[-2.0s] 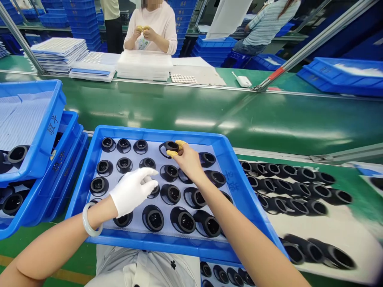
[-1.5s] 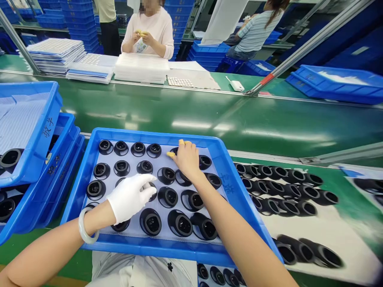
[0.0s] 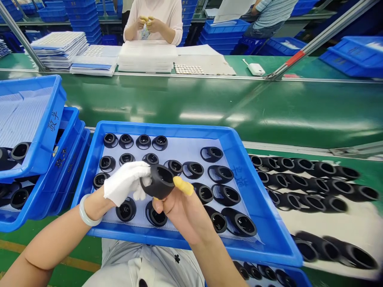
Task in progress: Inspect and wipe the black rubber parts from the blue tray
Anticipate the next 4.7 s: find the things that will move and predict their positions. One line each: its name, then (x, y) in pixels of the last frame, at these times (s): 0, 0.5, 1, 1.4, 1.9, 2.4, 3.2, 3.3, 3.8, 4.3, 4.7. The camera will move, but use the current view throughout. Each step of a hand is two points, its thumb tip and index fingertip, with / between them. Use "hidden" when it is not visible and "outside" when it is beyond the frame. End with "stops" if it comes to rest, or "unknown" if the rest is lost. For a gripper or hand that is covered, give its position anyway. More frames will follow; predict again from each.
black rubber part: (158, 182) (167, 182) (162, 182) (155, 184) (162, 171) (162, 174) (178, 143) stops
black rubber part: (211, 154) (211, 154) (211, 154) (211, 154) (211, 154) (211, 154) (211, 154) (205, 156) (179, 163) (168, 178) (164, 183)
left hand: (154, 166)/(150, 178) (163, 178)/(159, 176) (147, 168)/(158, 167) unknown
right hand: (172, 175)/(159, 187) (179, 177)/(160, 173) (163, 197)/(169, 175) (173, 188)/(164, 198) (177, 175)/(175, 182) (168, 181)/(169, 165) (186, 147)/(197, 135) (197, 148)/(211, 138) (172, 170)/(182, 150) (178, 188)/(185, 165) (173, 193)/(172, 184)

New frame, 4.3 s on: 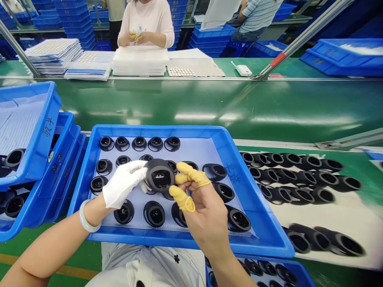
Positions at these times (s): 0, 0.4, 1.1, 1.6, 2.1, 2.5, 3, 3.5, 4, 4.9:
black rubber part: (159, 177) (155, 182) (160, 177) (164, 184) (161, 184) (151, 185) (151, 173) (155, 177) (171, 162) (188, 144)
black rubber part: (104, 167) (104, 167) (104, 167) (104, 167) (104, 167) (104, 167) (104, 167) (104, 167) (104, 167) (108, 154)
left hand: (152, 169)/(156, 172) (147, 169)/(155, 167) (146, 163)/(149, 170) (156, 177)/(156, 180) (146, 172)/(155, 173) (149, 173)/(152, 173) unknown
right hand: (171, 186)/(177, 164) (166, 192)/(166, 183) (163, 181)/(161, 188) (167, 183)/(161, 182) (175, 180)/(164, 174) (166, 198)/(156, 189) (166, 176)/(156, 180) (157, 182)/(160, 163) unknown

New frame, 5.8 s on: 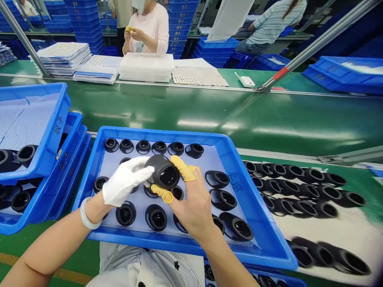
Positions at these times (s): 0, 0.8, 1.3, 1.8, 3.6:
black rubber part: (163, 173) (161, 181) (148, 191) (153, 180) (158, 171)
left hand: (155, 166)/(160, 162) (153, 173)/(155, 178) (151, 162)/(150, 183) (154, 166)/(154, 178) unknown
right hand: (156, 184)/(173, 155) (177, 184)/(185, 159) (164, 195)/(157, 199) (167, 177)/(165, 181) (174, 176)/(163, 177)

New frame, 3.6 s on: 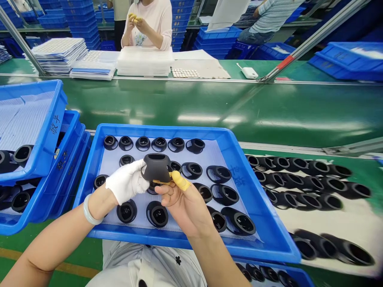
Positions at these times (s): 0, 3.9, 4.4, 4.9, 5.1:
black rubber part: (157, 168) (368, 257) (356, 242) (338, 231) (338, 231)
right hand: (173, 173)/(162, 174) (340, 243)/(346, 246) (371, 246)/(375, 249) unknown

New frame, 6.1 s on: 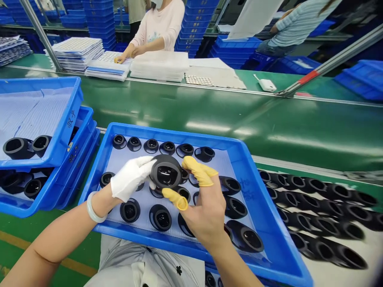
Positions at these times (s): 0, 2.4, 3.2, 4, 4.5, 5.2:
black rubber part: (165, 173) (171, 179) (179, 186) (173, 180) (173, 179) (199, 160)
left hand: (162, 162)/(164, 171) (160, 168)/(161, 177) (171, 182)/(171, 178) (165, 168)/(163, 177) (166, 170)/(162, 175) (180, 199)/(184, 204)
right hand: (167, 186)/(186, 158) (185, 180)/(184, 185) (177, 185)/(172, 182) (191, 189)/(178, 194) (172, 191)/(183, 166) (200, 165)/(203, 153)

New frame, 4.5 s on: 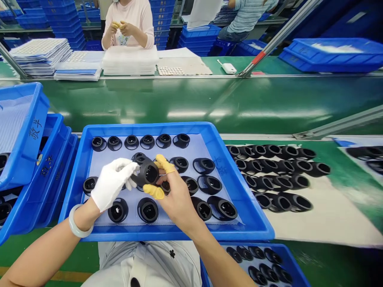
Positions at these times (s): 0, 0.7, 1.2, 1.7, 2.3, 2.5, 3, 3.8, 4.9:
black rubber part: (145, 171) (172, 148) (97, 163) stops
black rubber part: (138, 159) (138, 159) (138, 159) (140, 162) (144, 167) (143, 167) (143, 173) (154, 177) (139, 184)
left hand: (138, 164)/(136, 169) (154, 189)/(159, 193) (156, 203)/(165, 205) (123, 157)/(132, 158) (133, 157)/(135, 166) (131, 159)/(134, 168) (133, 159)/(134, 170) (139, 174)/(145, 172) (133, 171)/(139, 175)
right hand: (146, 183)/(155, 157) (172, 153)/(175, 141) (96, 167)/(98, 155) (140, 161)/(139, 153) (142, 176)/(144, 148) (144, 179)/(153, 151) (153, 168)/(142, 168) (155, 182)/(156, 160) (145, 194)/(144, 193)

